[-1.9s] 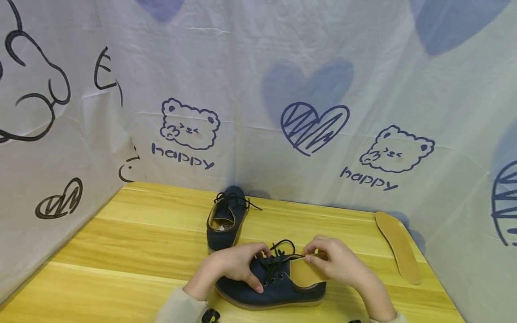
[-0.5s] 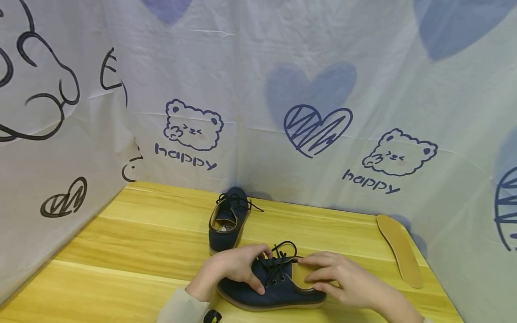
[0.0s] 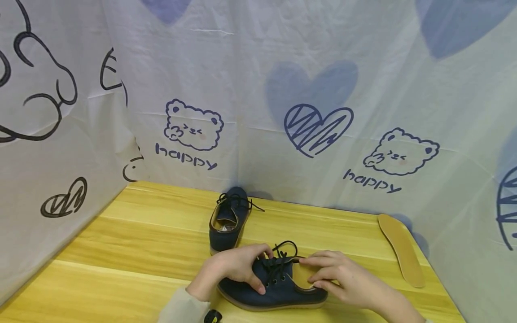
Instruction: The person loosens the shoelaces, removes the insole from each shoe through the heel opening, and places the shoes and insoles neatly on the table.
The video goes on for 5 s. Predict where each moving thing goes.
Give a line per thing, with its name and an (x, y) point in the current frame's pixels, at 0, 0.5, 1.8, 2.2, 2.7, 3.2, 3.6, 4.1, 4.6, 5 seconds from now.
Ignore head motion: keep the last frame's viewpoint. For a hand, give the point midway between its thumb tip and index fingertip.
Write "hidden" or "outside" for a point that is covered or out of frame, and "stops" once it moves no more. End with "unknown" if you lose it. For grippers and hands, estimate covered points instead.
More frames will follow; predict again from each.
tan insole: (303, 275) (303, 276) (308, 273) (310, 273) (316, 272) (323, 272) (330, 273) (336, 275) (345, 275) (353, 263)
right hand: (306, 278) (308, 276) (322, 271) (328, 270) (339, 267) (350, 269) (358, 272) (363, 278) (373, 282) (378, 273)

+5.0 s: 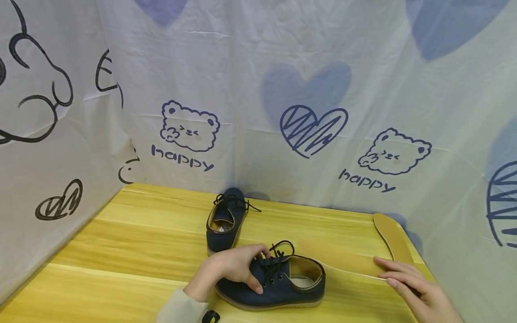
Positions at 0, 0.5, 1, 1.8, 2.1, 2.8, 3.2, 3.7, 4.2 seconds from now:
tan insole: (349, 260) (363, 227) (377, 215) (368, 232) (366, 237) (367, 240) stops
right hand: (374, 270) (376, 242) (383, 228) (374, 239) (365, 245) (356, 248) (354, 236) (321, 235) (293, 262)

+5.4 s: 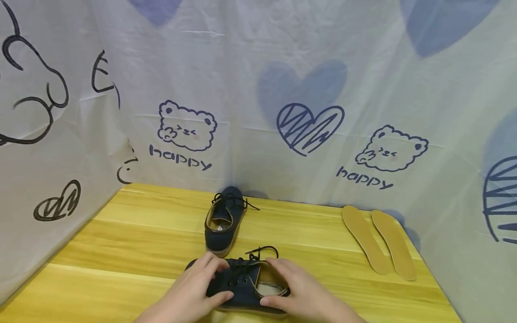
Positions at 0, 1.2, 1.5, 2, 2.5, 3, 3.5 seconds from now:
navy lace-up shoe: (240, 284) (182, 275) (176, 268) (177, 244) (184, 223) (186, 215) hidden
left hand: (233, 275) (176, 273) (168, 264) (166, 244) (170, 222) (173, 213) unknown
right hand: (261, 270) (202, 267) (191, 261) (189, 240) (190, 221) (192, 212) unknown

